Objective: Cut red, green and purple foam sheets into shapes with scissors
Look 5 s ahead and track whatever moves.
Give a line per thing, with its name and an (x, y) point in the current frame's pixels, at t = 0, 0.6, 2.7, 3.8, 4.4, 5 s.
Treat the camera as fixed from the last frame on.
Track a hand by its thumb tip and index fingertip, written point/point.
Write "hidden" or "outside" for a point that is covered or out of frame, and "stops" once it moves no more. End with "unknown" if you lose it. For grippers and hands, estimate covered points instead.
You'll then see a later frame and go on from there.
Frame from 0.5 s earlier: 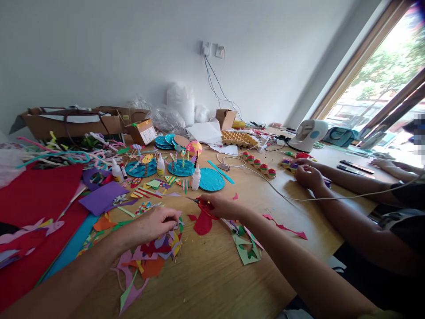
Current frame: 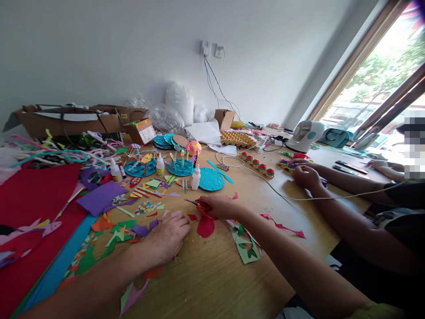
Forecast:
red-handled scissors: (201, 206) (204, 185) (175, 174) (176, 166) (176, 172) (160, 206)
small red foam piece: (206, 224) (188, 202) (141, 188) (126, 175) (122, 171) (117, 174)
left hand: (182, 234)/(193, 236) (187, 204)/(186, 199) unknown
right hand: (208, 213)/(203, 210) (201, 203)/(200, 195) (164, 189)/(168, 182) (154, 179)/(166, 176) (157, 178)/(164, 181) (148, 197)/(153, 215)

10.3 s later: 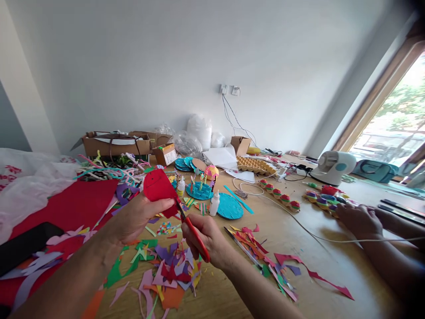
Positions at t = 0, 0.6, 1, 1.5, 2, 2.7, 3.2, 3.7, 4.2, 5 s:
small red foam piece: (162, 190) (160, 190) (163, 188) (162, 188) (163, 191) (165, 189) (169, 193) stops

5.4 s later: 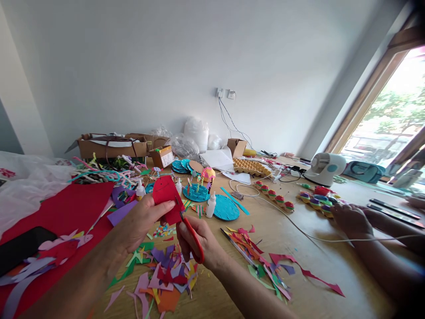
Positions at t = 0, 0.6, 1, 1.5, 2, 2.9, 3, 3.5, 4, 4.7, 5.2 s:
small red foam piece: (168, 198) (168, 197) (168, 198) (167, 201) (167, 201) (167, 202) (167, 203) (176, 205) (177, 207) stops
left hand: (179, 201)/(174, 206) (179, 201)/(175, 208) (177, 199)/(174, 207) (175, 198)/(169, 205) (173, 197)/(170, 205) (172, 195)/(170, 203) (171, 193)/(169, 201) (175, 199)/(169, 198) (176, 199)/(170, 205) (179, 202)/(173, 209) (181, 200)/(175, 206)

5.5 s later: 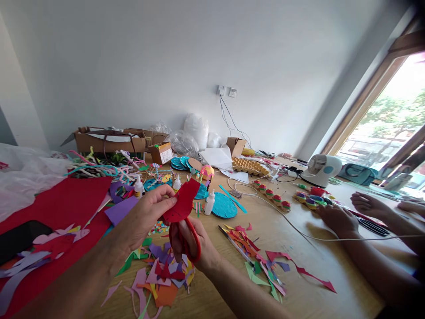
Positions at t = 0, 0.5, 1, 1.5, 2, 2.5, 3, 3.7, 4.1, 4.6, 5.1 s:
small red foam piece: (181, 202) (182, 203) (181, 203) (179, 205) (174, 209) (168, 215) (167, 214) (172, 199) stops
left hand: (182, 196)/(176, 204) (181, 198)/(176, 204) (181, 198)/(177, 204) (180, 199)/(175, 204) (173, 202)/(170, 207) (168, 209)/(164, 209) (168, 203)/(162, 203) (172, 185)/(167, 181) (178, 193)/(172, 195) (179, 195)/(174, 196) (180, 195)/(173, 200)
right hand: (181, 219)/(173, 236) (181, 219)/(176, 237) (182, 217)/(176, 238) (180, 219)/(176, 240) (178, 223)/(178, 244) (172, 228)/(180, 241) (175, 226)/(182, 238) (180, 216)/(182, 233) (180, 219)/(179, 234) stops

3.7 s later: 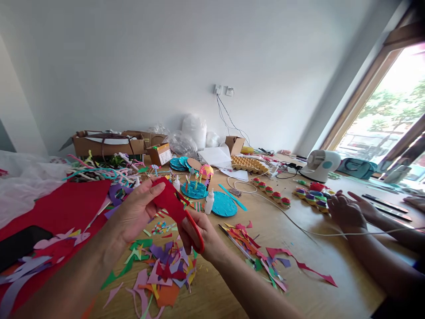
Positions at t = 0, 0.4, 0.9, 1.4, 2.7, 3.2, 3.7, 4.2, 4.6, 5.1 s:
small red foam piece: (170, 199) (167, 201) (168, 201) (168, 202) (165, 204) (157, 206) stops
left hand: (169, 186)/(165, 182) (176, 193)/(169, 195) (176, 195)/(172, 196) (178, 195)/(171, 200) (173, 195)/(169, 199) (168, 200)/(164, 202) (168, 200)/(168, 201) (168, 198)/(165, 200) (169, 202)/(167, 203) (167, 197)/(170, 197)
right hand: (179, 215)/(181, 233) (178, 218)/(178, 234) (178, 219)/(178, 233) (177, 219)/(181, 234) (176, 218)/(181, 234) (173, 225)/(183, 238) stops

